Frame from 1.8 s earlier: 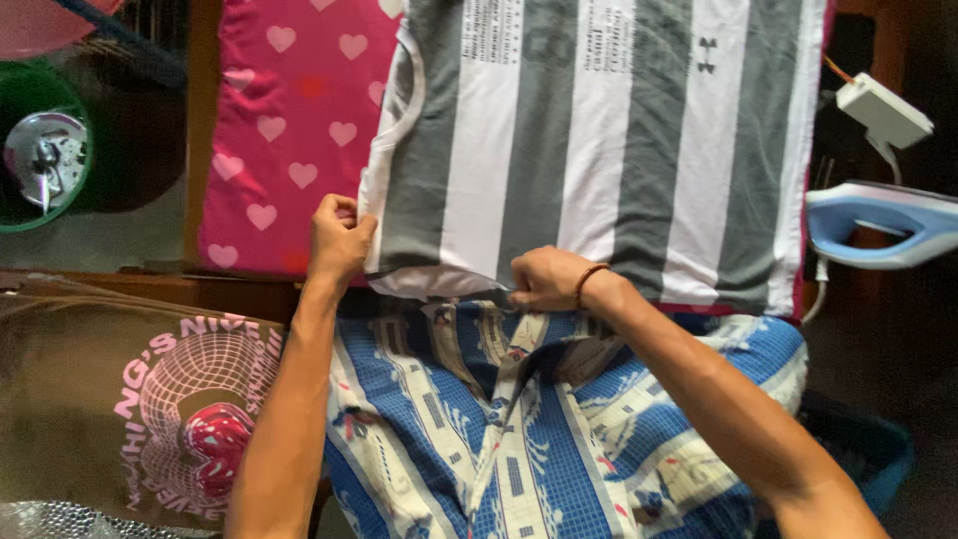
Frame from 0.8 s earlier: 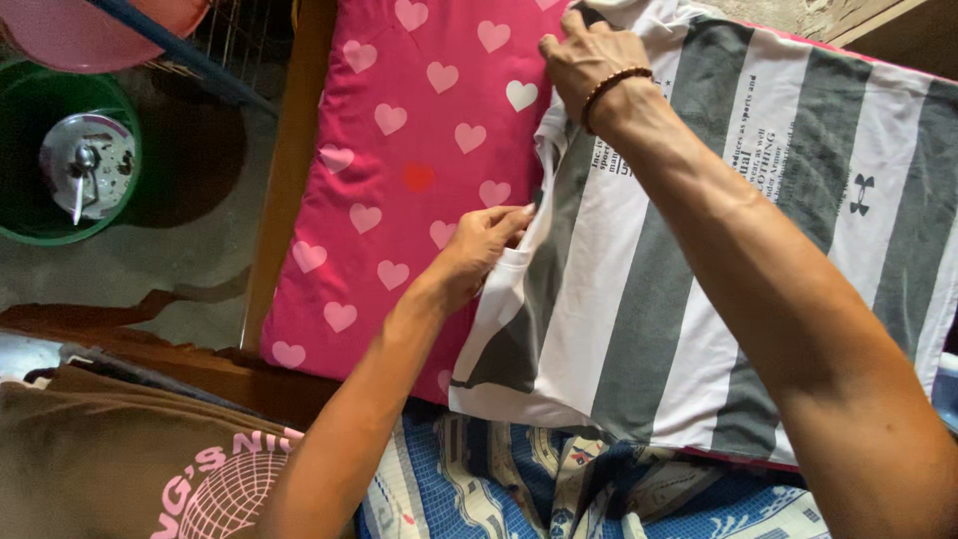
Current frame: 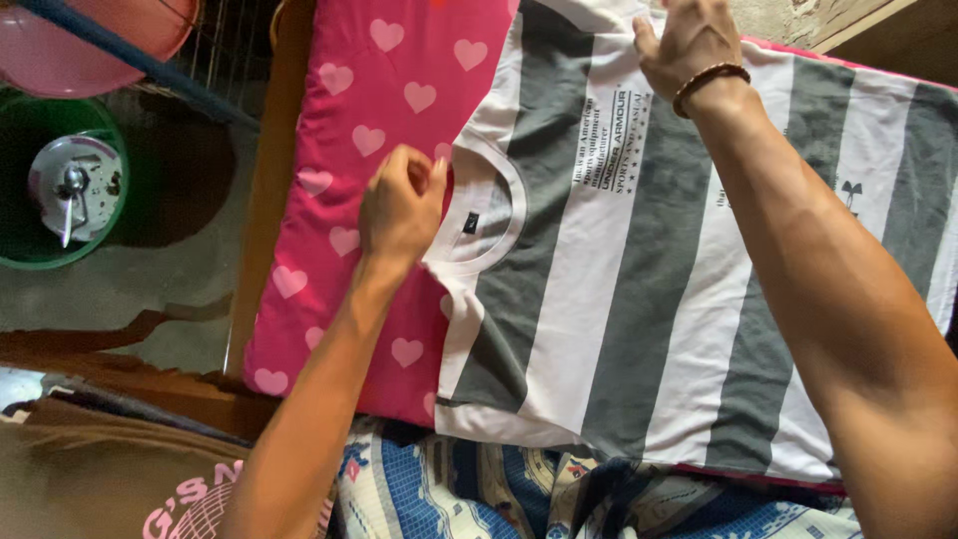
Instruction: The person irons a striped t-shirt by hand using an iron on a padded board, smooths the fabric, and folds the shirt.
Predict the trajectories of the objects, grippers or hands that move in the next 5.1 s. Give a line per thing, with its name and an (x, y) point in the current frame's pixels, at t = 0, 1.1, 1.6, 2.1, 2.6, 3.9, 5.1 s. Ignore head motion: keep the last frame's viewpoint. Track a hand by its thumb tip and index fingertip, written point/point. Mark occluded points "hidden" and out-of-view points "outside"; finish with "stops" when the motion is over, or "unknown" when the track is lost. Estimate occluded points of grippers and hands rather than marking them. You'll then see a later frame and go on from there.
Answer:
grey and white striped t-shirt: (692, 255) (688, 259) (689, 276) (707, 296) (749, 302) (718, 278) (807, 349)
blue and white clothes iron: outside outside outside outside outside outside (728, 457)
left hand: (442, 162)/(425, 174) (493, 55)/(480, 32) (421, 264)/(404, 267) (414, 257)/(406, 262) (611, 375)/(608, 352) (824, 506)/(885, 489) (640, 422)/(631, 367)
right hand: (641, 19)/(663, 0) (631, 60)/(645, 30) (424, 378)/(459, 362) (421, 422)/(443, 424) (635, 446)/(654, 447) (916, 497)/(933, 499) (746, 474)/(737, 434)

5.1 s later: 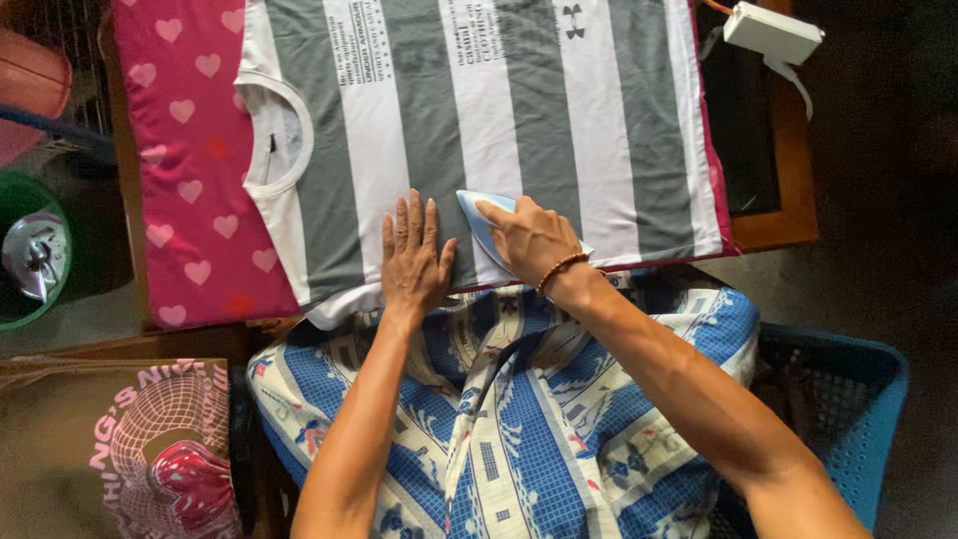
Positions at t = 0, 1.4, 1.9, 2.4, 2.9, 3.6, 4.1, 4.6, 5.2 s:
grey and white striped t-shirt: (479, 112) (410, 116) (378, 119) (370, 125) (370, 129) (392, 131) (414, 127) (425, 129) (451, 130)
blue and white clothes iron: (512, 237) (339, 206) (304, 237) (282, 253) (281, 268) (302, 251) (322, 199) (303, 211) (288, 223)
left hand: (454, 243)/(429, 201) (255, 203)/(249, 208) (248, 197)/(252, 198) (241, 200)/(245, 196) (226, 205)/(233, 203) (245, 197)/(245, 206) (252, 198)/(252, 203) (246, 198)/(249, 202) (262, 194)/(259, 199)
right hand: (496, 226)/(480, 200) (323, 191)/(314, 163) (288, 233)/(279, 206) (269, 255)/(256, 228) (264, 272)/(253, 245) (283, 280)/(272, 233) (305, 185)/(295, 154) (286, 198)/(276, 170) (269, 215)/(263, 187)

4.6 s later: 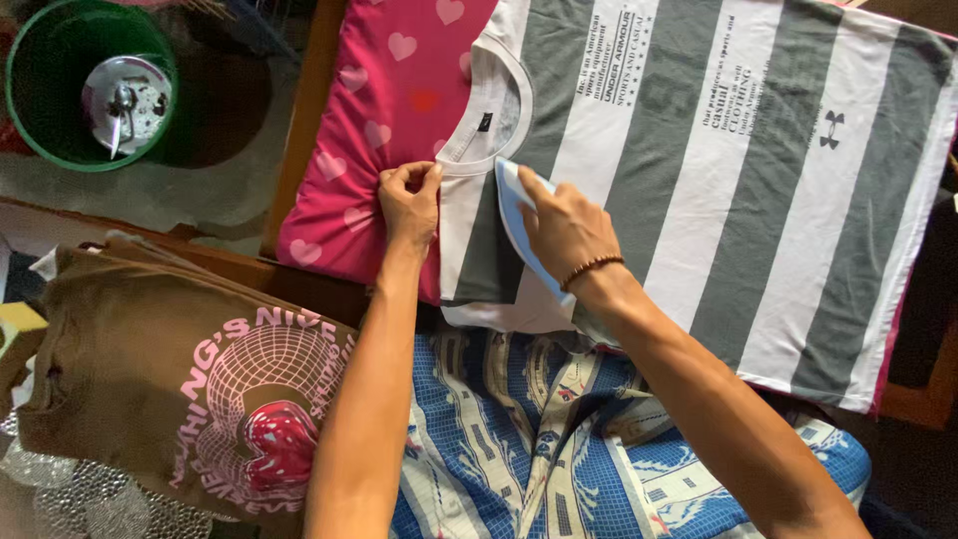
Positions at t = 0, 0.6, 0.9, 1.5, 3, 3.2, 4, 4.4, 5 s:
blue and white clothes iron: (536, 228) (512, 233) (500, 252) (604, 282) (775, 373) (861, 392) (860, 394) (957, 364) (937, 357)
left hand: (441, 167)/(436, 169) (453, 167)/(441, 167) (446, 168)/(443, 164) (539, 217)/(519, 170) (615, 298)/(604, 249) (641, 308)/(616, 251) (743, 319)/(748, 266) (746, 320)/(753, 268) (706, 308)/(707, 254)
right hand: (523, 206)/(522, 168) (493, 215)/(496, 179) (476, 260)/(477, 218) (586, 261)/(586, 229) (770, 352)/(779, 325) (858, 363)/(869, 331) (863, 370)/(871, 340) outside (939, 319)/outside

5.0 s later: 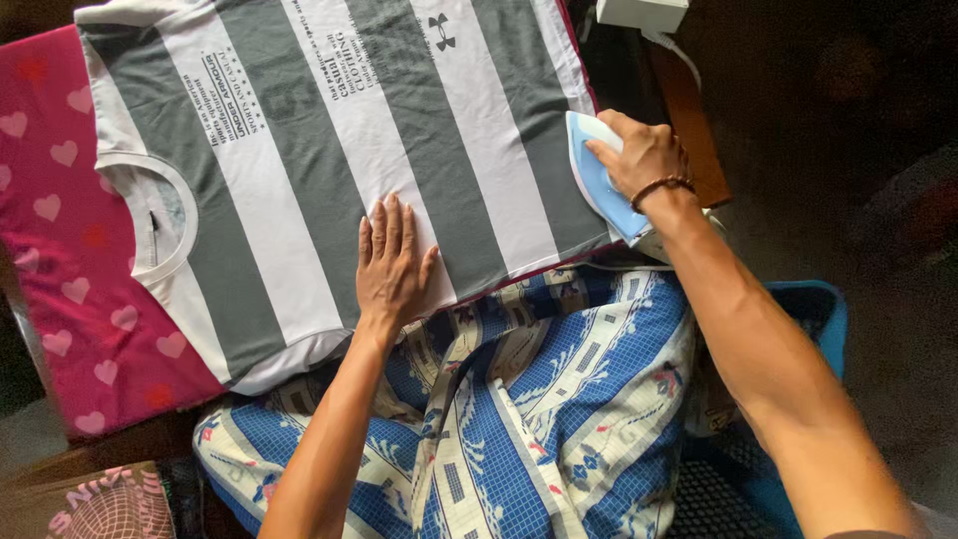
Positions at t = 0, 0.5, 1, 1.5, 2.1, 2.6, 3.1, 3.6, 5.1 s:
blue and white clothes iron: (609, 175) (497, 210) (414, 242) (358, 252) (275, 233) (228, 229) (227, 214) (332, 243) (525, 260)
left hand: (435, 249)/(403, 207) (377, 247)/(337, 210) (334, 252)/(287, 220) (311, 257)/(264, 226) (232, 268)/(186, 236) (228, 269)/(182, 238) (227, 270)/(191, 243) (259, 287)/(215, 260) (433, 244)/(405, 207)
right hand: (583, 146)/(592, 119) (469, 198)/(470, 164) (388, 241)/(381, 212) (333, 248)/(319, 221) (236, 219)/(234, 192) (186, 214)/(184, 188) (186, 201)/(183, 176) (304, 231)/(302, 202) (502, 246)/(506, 216)

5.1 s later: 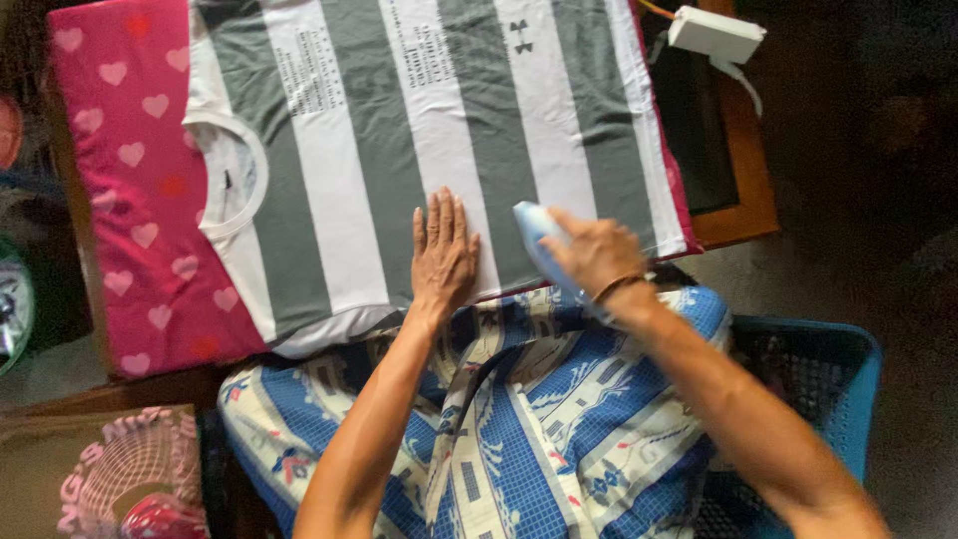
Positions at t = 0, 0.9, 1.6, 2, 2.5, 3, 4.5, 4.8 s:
blue and white clothes iron: (566, 256) (682, 197) (530, 123) (513, 172) (599, 185) (640, 163) (572, 235) (586, 223)
left hand: (476, 235)/(454, 197) (528, 217)/(510, 172) (439, 193)/(413, 153) (439, 190)/(411, 153) (539, 197)/(518, 153) (549, 199)/(530, 156) (483, 269)/(454, 224) (449, 251)/(419, 214)
right hand: (547, 240)/(552, 213) (671, 165)/(686, 139) (510, 89)/(520, 65) (497, 161)/(500, 130) (582, 165)/(595, 133) (625, 132)/(637, 107) (564, 222)/(561, 193) (563, 196)/(568, 163)

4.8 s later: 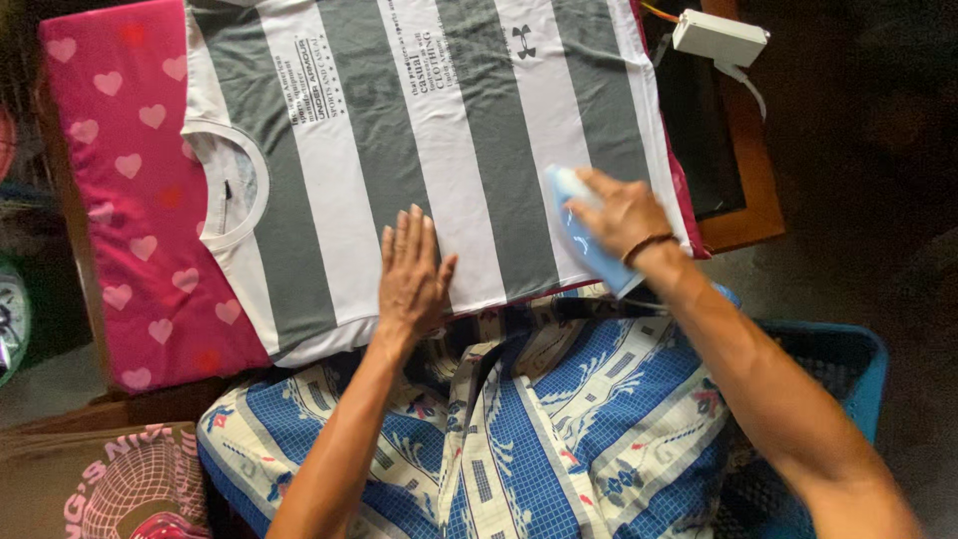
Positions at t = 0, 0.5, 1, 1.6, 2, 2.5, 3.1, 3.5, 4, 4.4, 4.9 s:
grey and white striped t-shirt: (431, 142) (431, 142) (431, 142) (401, 141) (395, 141) (396, 142) (384, 142) (386, 143) (381, 142) (371, 143) (383, 141)
blue and white clothes iron: (594, 228) (502, 164) (379, 174) (323, 120) (305, 84) (246, 78) (213, 117) (213, 135) (259, 89) (254, 108) (237, 101)
left hand: (455, 255)/(424, 217) (410, 247)/(377, 208) (346, 195)/(307, 159) (197, 125)/(192, 143) (203, 127)/(208, 142) (205, 140)/(210, 151) (202, 141)/(202, 149) (203, 139)/(206, 148) (200, 139)/(203, 148) (190, 140)/(193, 150) (198, 138)/(203, 147)
right hand: (572, 200)/(576, 167) (480, 131)/(480, 107) (359, 157)/(347, 135) (294, 99)/(289, 79) (265, 54)/(260, 25) (202, 46)/(192, 16) (172, 97)/(160, 73) (180, 124)/(165, 106) (226, 68)/(214, 45) (216, 88)/(203, 60) (195, 82)/(178, 55)

